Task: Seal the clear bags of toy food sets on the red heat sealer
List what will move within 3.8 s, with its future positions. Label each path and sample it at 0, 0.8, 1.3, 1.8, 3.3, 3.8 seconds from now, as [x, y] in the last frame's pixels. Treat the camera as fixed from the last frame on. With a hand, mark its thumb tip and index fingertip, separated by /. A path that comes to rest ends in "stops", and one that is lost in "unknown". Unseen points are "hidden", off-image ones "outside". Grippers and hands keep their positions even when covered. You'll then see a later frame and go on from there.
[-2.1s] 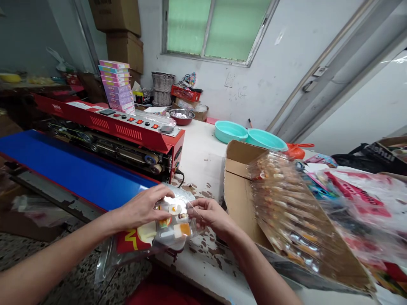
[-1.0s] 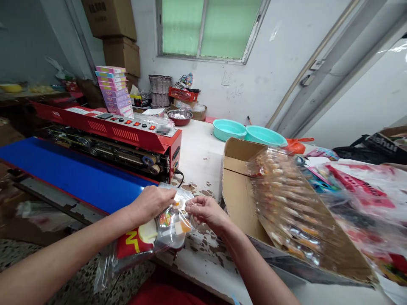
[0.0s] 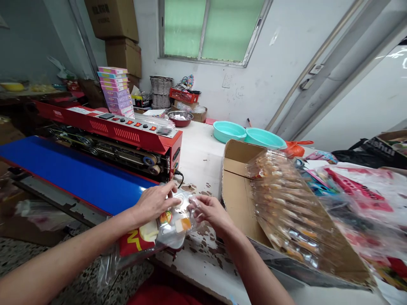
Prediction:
clear bag of toy food: [154, 230] [160, 229] [164, 246] [151, 232] hidden hidden
left hand: [179, 198]/[175, 195] [167, 231]/[164, 190] [169, 185]/[166, 191] [159, 177]/[157, 182] [210, 206]/[215, 194] [291, 242]/[301, 240]
right hand: [192, 198]/[191, 204] [192, 200]/[198, 209] [183, 192]/[188, 196] [171, 184]/[177, 188] [304, 277]/[320, 273] [342, 280]/[369, 265]

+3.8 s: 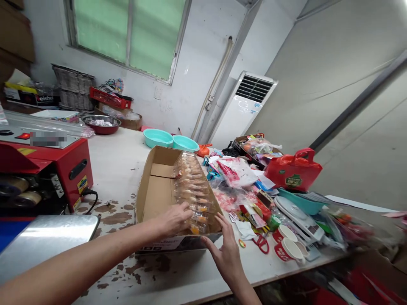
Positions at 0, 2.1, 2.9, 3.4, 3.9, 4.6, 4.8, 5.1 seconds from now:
clear bag of toy food: hidden hidden [189, 213] [167, 199] [14, 292] outside outside outside
row of bagged toy food sets: [192, 191] hidden [185, 180] stops

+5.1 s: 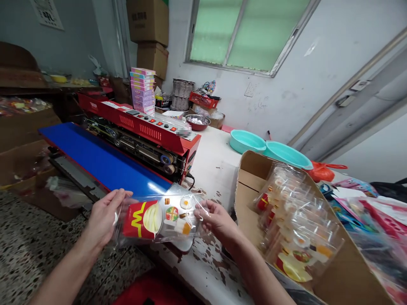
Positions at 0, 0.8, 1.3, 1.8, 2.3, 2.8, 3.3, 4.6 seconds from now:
clear bag of toy food: [159, 219] [164, 207] [169, 209] stops
left hand: [129, 191]/[130, 192] [161, 227]/[159, 201] [159, 224]/[161, 205] [158, 224]/[160, 206] [157, 225]/[159, 208] [155, 221]/[158, 202] [170, 221]/[186, 202] [189, 200]/[185, 200]
right hand: [194, 212]/[198, 209] [197, 209]/[198, 202] [194, 212]/[191, 208] [195, 215]/[194, 214] [198, 196]/[198, 197] [200, 200]/[201, 190] [197, 206]/[200, 194] [192, 210]/[198, 194]

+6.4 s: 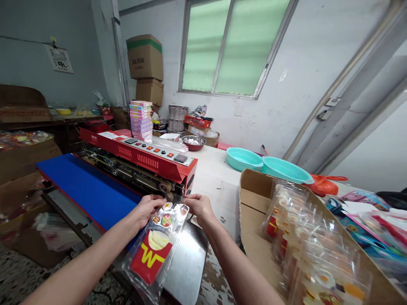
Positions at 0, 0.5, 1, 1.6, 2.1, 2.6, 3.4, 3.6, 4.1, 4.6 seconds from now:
clear bag of toy food: [328, 292] [328, 292] [328, 292] [304, 242] [186, 260] [176, 271] [162, 264] [156, 244] [124, 218] hidden
right hand: [181, 199]/[187, 197] [206, 236]/[209, 228] [359, 292]/[357, 272] [372, 213]/[371, 213] [220, 215]/[221, 220] [207, 219]/[213, 228] [188, 213]/[193, 211] [184, 203]/[190, 201] [202, 213]/[206, 210] [341, 276]/[349, 264]

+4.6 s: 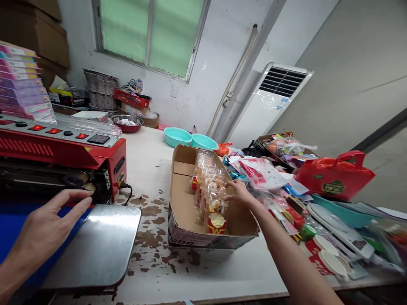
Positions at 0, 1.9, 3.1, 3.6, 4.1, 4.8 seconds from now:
clear bag of toy food: [217, 213] [86, 249] [94, 245] [89, 245] [97, 246] [93, 241]
left hand: [94, 200]/[93, 196] outside [59, 280]/[80, 240] [59, 284]/[80, 242] [60, 285]/[78, 245] [64, 269]/[84, 229]
right hand: [222, 197]/[226, 189] [132, 219]/[148, 221] [130, 215]/[130, 218] [100, 235]/[97, 233] [133, 213]/[133, 215] [130, 226]/[138, 207]

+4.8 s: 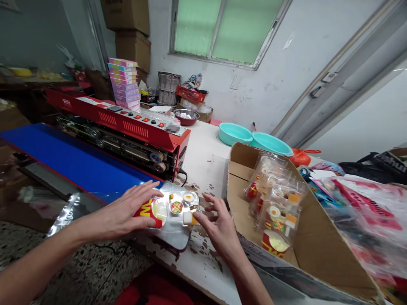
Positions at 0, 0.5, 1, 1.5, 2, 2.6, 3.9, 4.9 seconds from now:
clear bag of toy food: [163, 209] [164, 210] [162, 211] [149, 227] [154, 229] [151, 205] hidden hidden
clear bag of toy food: [279, 230] [279, 230] [279, 230] [279, 230] [279, 230] [279, 230] [285, 230] [186, 230]
left hand: [153, 222]/[162, 198] [156, 222]/[166, 210] [162, 208]/[161, 208] [191, 194]/[187, 197] [179, 179]/[173, 182] [163, 169]/[158, 170] [170, 181]/[170, 176] [197, 220]/[195, 202]
right hand: [195, 210]/[201, 195] [191, 212]/[197, 199] [191, 210]/[196, 198] [183, 217]/[183, 201] [190, 194]/[191, 200] [179, 173]/[183, 173] [295, 211]/[309, 215] [235, 203]/[246, 208]

